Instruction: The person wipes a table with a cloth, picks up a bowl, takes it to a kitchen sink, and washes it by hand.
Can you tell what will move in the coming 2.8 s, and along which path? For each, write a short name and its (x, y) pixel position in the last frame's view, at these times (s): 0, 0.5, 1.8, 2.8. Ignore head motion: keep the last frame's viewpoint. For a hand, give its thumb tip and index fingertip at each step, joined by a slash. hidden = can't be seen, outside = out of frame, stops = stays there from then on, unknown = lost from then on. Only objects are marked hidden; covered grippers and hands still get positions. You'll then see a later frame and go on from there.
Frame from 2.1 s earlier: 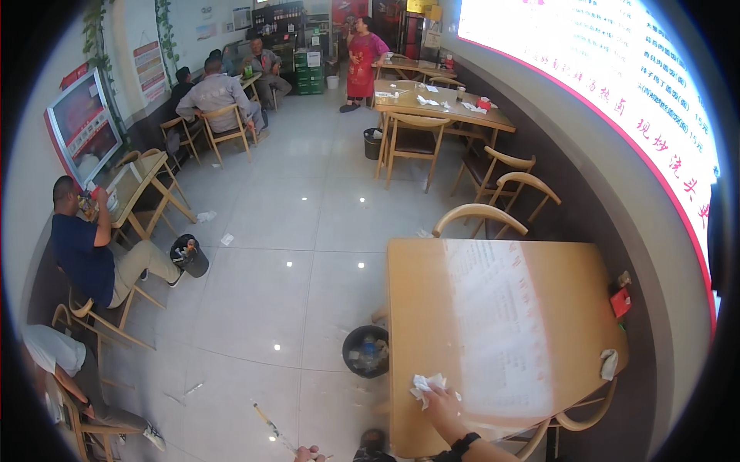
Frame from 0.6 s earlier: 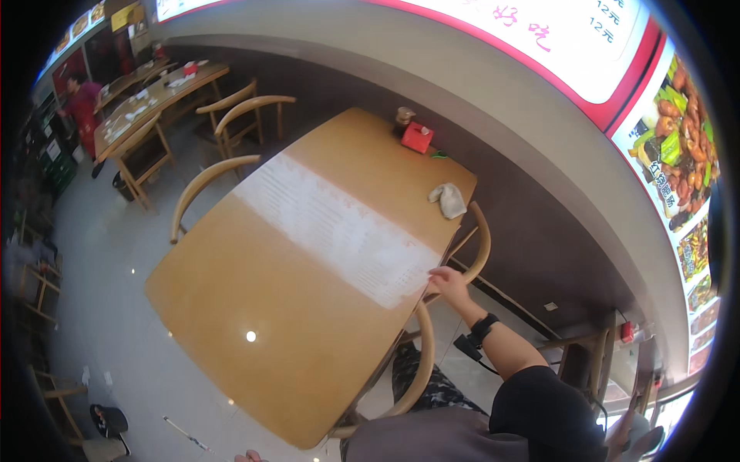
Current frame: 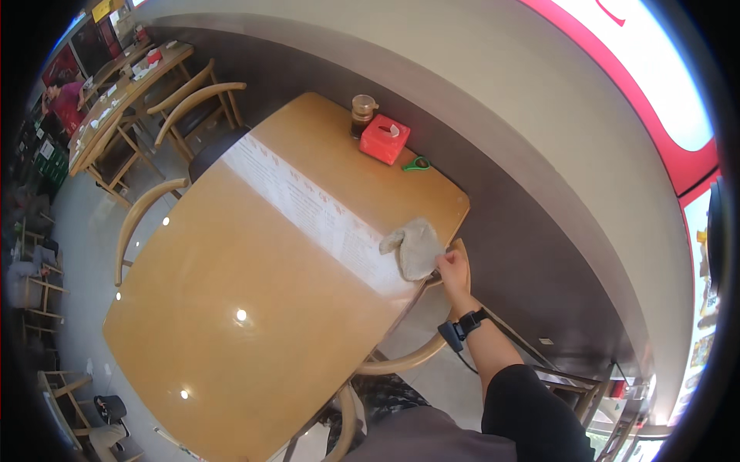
grey wiping cloth: (415, 247) (388, 239) (392, 218) (266, 402)
wrapped chopsticks: (171, 440) (179, 447) outside outside
right hand: (439, 253)/(443, 257) (383, 286)/(385, 272) (371, 211)/(378, 191) (278, 408)/(261, 399)

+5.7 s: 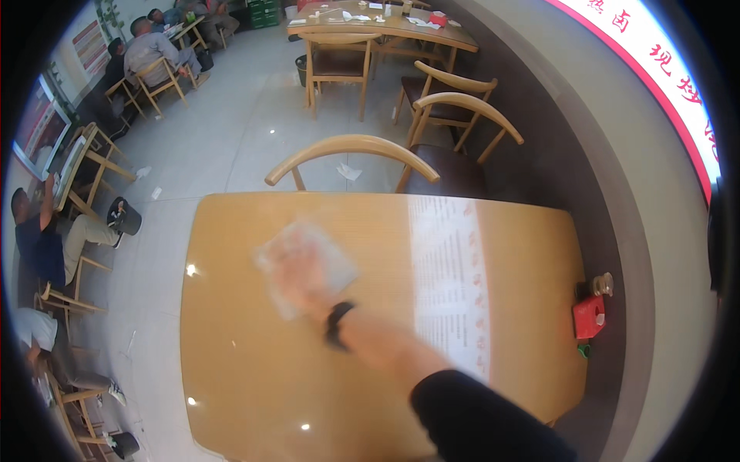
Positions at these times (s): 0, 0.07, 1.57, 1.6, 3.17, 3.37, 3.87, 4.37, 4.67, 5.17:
grey wiping cloth: (305, 266) (273, 296) (301, 434) (281, 431) (295, 347) (324, 453) (238, 244) (435, 419) (346, 243) (236, 353)
wrapped chopsticks: hidden hidden (117, 439) (111, 433) (121, 172) (122, 163) (119, 179) (122, 215) (105, 213) (139, 155)
left hand: outside outside outside (132, 458)/(131, 456) (108, 214)/(112, 209) (101, 235)/(106, 229) (100, 239)/(102, 236) (110, 264)/(116, 248) (105, 243)/(106, 235) (127, 182)/(131, 180)
right hand: (301, 261)/(300, 242) (254, 298)/(251, 276) (297, 422)/(306, 408) (272, 417)/(280, 402) (298, 345)/(319, 348) (346, 443)/(358, 460) (240, 237)/(254, 223) (441, 397)/(461, 406) (336, 229)/(356, 216) (237, 356)/(251, 365)

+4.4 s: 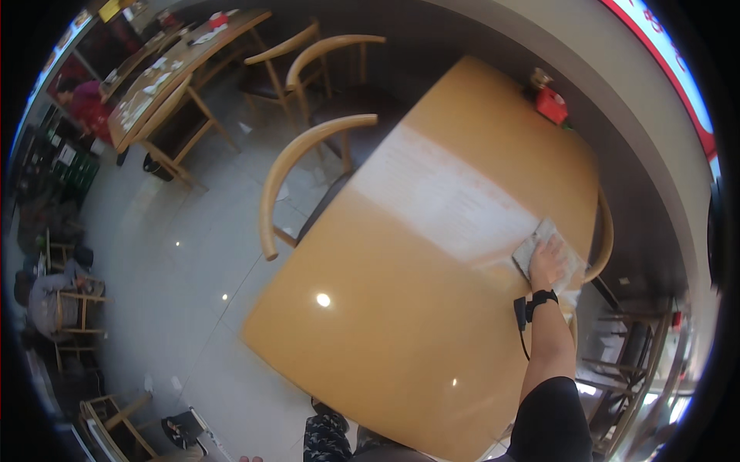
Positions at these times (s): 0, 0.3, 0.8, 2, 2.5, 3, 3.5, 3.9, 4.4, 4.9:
grey wiping cloth: (548, 256) (379, 227) (418, 383) (250, 162) hidden hidden hidden hidden (268, 21) (258, 25)
wrapped chopsticks: (210, 435) (199, 453) (152, 380) (97, 189) (153, 63) (131, 135) (129, 123) (138, 129) (123, 119) (113, 104)
wrapped chopsticks: hidden hidden hidden (135, 102) (135, 102) (135, 102) (135, 102) (135, 102) (127, 100) (120, 81)
left hand: outside/(244, 460) outside (175, 410)/(176, 404) (104, 196)/(109, 192) (139, 86)/(143, 88) (140, 125)/(143, 135) (138, 122)/(135, 131) (145, 128)/(141, 135) (128, 122)/(128, 126) (127, 102)/(130, 108)
right hand: (536, 241)/(550, 232) (360, 228)/(361, 203) (420, 385)/(438, 374) (250, 144)/(254, 145) (251, 63)/(261, 64) (237, 39)/(243, 39) (252, 36)/(253, 42) (261, 37)/(264, 44) (266, 13)/(273, 13) (230, 31)/(231, 22)

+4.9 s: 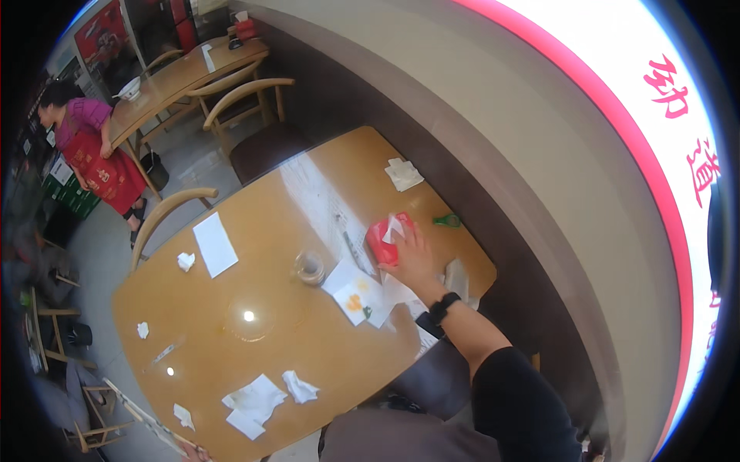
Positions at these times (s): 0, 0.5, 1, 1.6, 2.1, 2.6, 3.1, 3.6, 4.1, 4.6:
wrapped chopsticks: (141, 416) (159, 402) (182, 427) (186, 445) (194, 441) (195, 439) outside outside outside outside
wrapped chopsticks: (146, 415) (166, 394) (187, 415) (185, 434) (195, 431) (196, 428) outside outside outside outside
red tissue box: (391, 239) (436, 205) (446, 206) stops
glass vinegar cruet: (310, 268) (310, 268) (310, 268) (310, 268) (403, 169) (424, 173) stops
creased white napkin: (404, 174) (404, 174) (393, 188) (347, 324) (347, 324) (347, 324) (339, 331) hidden hidden hidden
square white napkin: (399, 289) (399, 289) (399, 289) (399, 289) (399, 289) (399, 289) (361, 330) hidden hidden hidden
food-stained white napkins: (355, 296) (355, 296) (355, 296) (355, 296) (355, 296) (355, 296) (355, 296) (269, 343) (242, 411) (331, 244)
large white napkins: (254, 404) (254, 404) (254, 404) (254, 404) (254, 404) (254, 404) (254, 404) (254, 404) (266, 393) (323, 283)
left hand: (189, 443)/(195, 442) (208, 441)/(218, 443) (233, 456)/(234, 452) (223, 454)/(235, 454) (237, 459)/(243, 456) (232, 456)/(241, 454) outside outside outside outside
right hand: (391, 260)/(399, 229) (427, 219)/(437, 189) (404, 192)/(398, 185) (323, 293)/(317, 262) (396, 167)/(400, 145) (393, 199)/(396, 177) (360, 331)/(347, 324) (288, 342)/(270, 339) (262, 407)/(244, 403) (330, 260)/(327, 248)

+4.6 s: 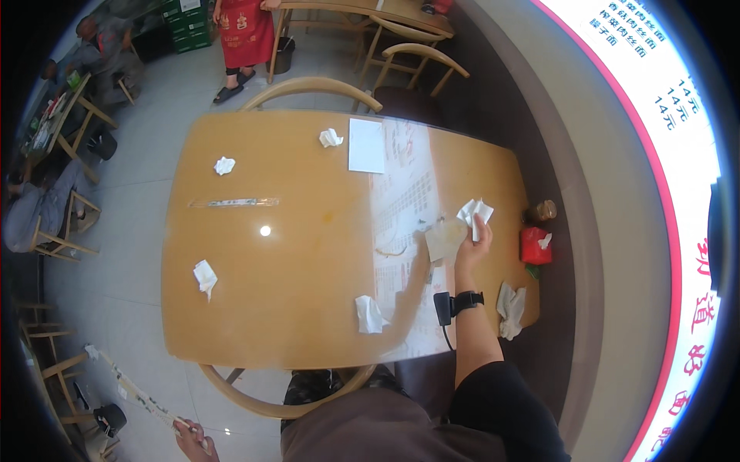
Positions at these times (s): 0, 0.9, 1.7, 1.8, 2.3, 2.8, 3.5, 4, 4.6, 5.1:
wrapped chopsticks: (141, 395) (154, 371) (172, 390) (170, 386) (167, 384) (182, 377) (198, 351) (167, 376) (124, 434) (109, 422)
wrapped chopsticks: (146, 394) (159, 370) (177, 389) (175, 384) (173, 382) (188, 375) (203, 348) (172, 372) (127, 433) (113, 422)
food-stained white napkins: (474, 215) (369, 236) (337, 125) (324, 149) (349, 157) (402, 194) (440, 223) (390, 294) (246, 271) (299, 234)
flat white paper sheet: (367, 146) (367, 146) (367, 146) (367, 146) (365, 173) (408, 210) hidden hidden hidden hidden
clear chopstick wrapper: (435, 249) (435, 249) (435, 249) (435, 249) (435, 249) (435, 249) (427, 207) (359, 288) (309, 257) (267, 229)
left hand: (178, 425)/(185, 422) (188, 399)/(199, 400) (218, 415)/(227, 414) (214, 412)/(225, 411) (215, 412)/(225, 411) (220, 407)/(232, 407) (231, 383)/(239, 385) (202, 404)/(209, 403) (148, 454)/(156, 455) (142, 446)/(147, 445)
right hand: (465, 226)/(474, 215) (383, 249)/(373, 230) (353, 137)/(343, 125) (339, 151)/(326, 145) (361, 165)/(350, 157) (409, 195)/(405, 186) (434, 225)/(435, 213) (389, 310)/(384, 296) (250, 289)/(240, 275) (295, 252)/(294, 231)

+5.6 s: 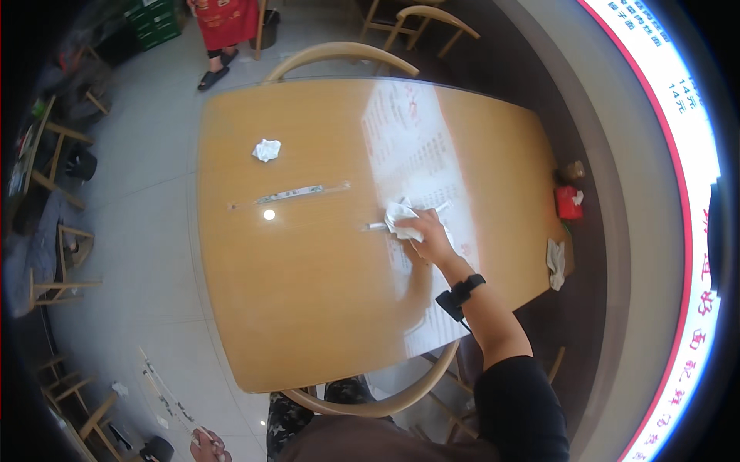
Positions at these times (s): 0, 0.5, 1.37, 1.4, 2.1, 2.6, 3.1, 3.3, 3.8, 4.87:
grey wiping cloth: (556, 263) (556, 263) (556, 263) (556, 263) (556, 263) (556, 263) (556, 263) (556, 263) (556, 263) (543, 229)
wrapped chopsticks: (164, 393) (107, 322) (98, 322) (98, 324) (104, 335) (99, 331) (95, 326) (77, 273) (116, 302) hidden
wrapped chopsticks: (171, 393) (112, 323) (101, 322) (101, 324) (107, 335) (97, 314) (86, 289) (81, 277) (126, 305) hidden
food-stained white napkins: (404, 221) (356, 297) (318, 158) (318, 159) (265, 246) (260, 222) (210, 220) hidden hidden hidden
white tissue ball: (267, 149) (267, 149) (270, 164) (271, 165) hidden hidden hidden hidden hidden hidden
clear chopstick wrapper: (375, 225) (279, 270) hidden hidden hidden hidden hidden hidden hidden hidden
clear chopstick wrapper: (294, 193) (294, 193) (269, 188) (271, 190) (255, 239) hidden hidden hidden hidden hidden
left hand: (201, 433)/(210, 434) (124, 361)/(132, 366) (109, 351)/(115, 355) (110, 353)/(116, 357) (118, 365)/(123, 365) (148, 423)/(152, 428) (117, 372)/(125, 369) (108, 326)/(118, 327) (178, 360)/(193, 356) (319, 439)/(310, 434)
right hand: (412, 235)/(399, 222) (343, 315)/(341, 289) (281, 171)/(304, 144) (284, 172)/(306, 148) (243, 256)/(241, 232) (246, 237)/(251, 214) (157, 214)/(163, 194) (353, 265)/(356, 252) (536, 333)/(537, 328) (520, 231)/(528, 213)

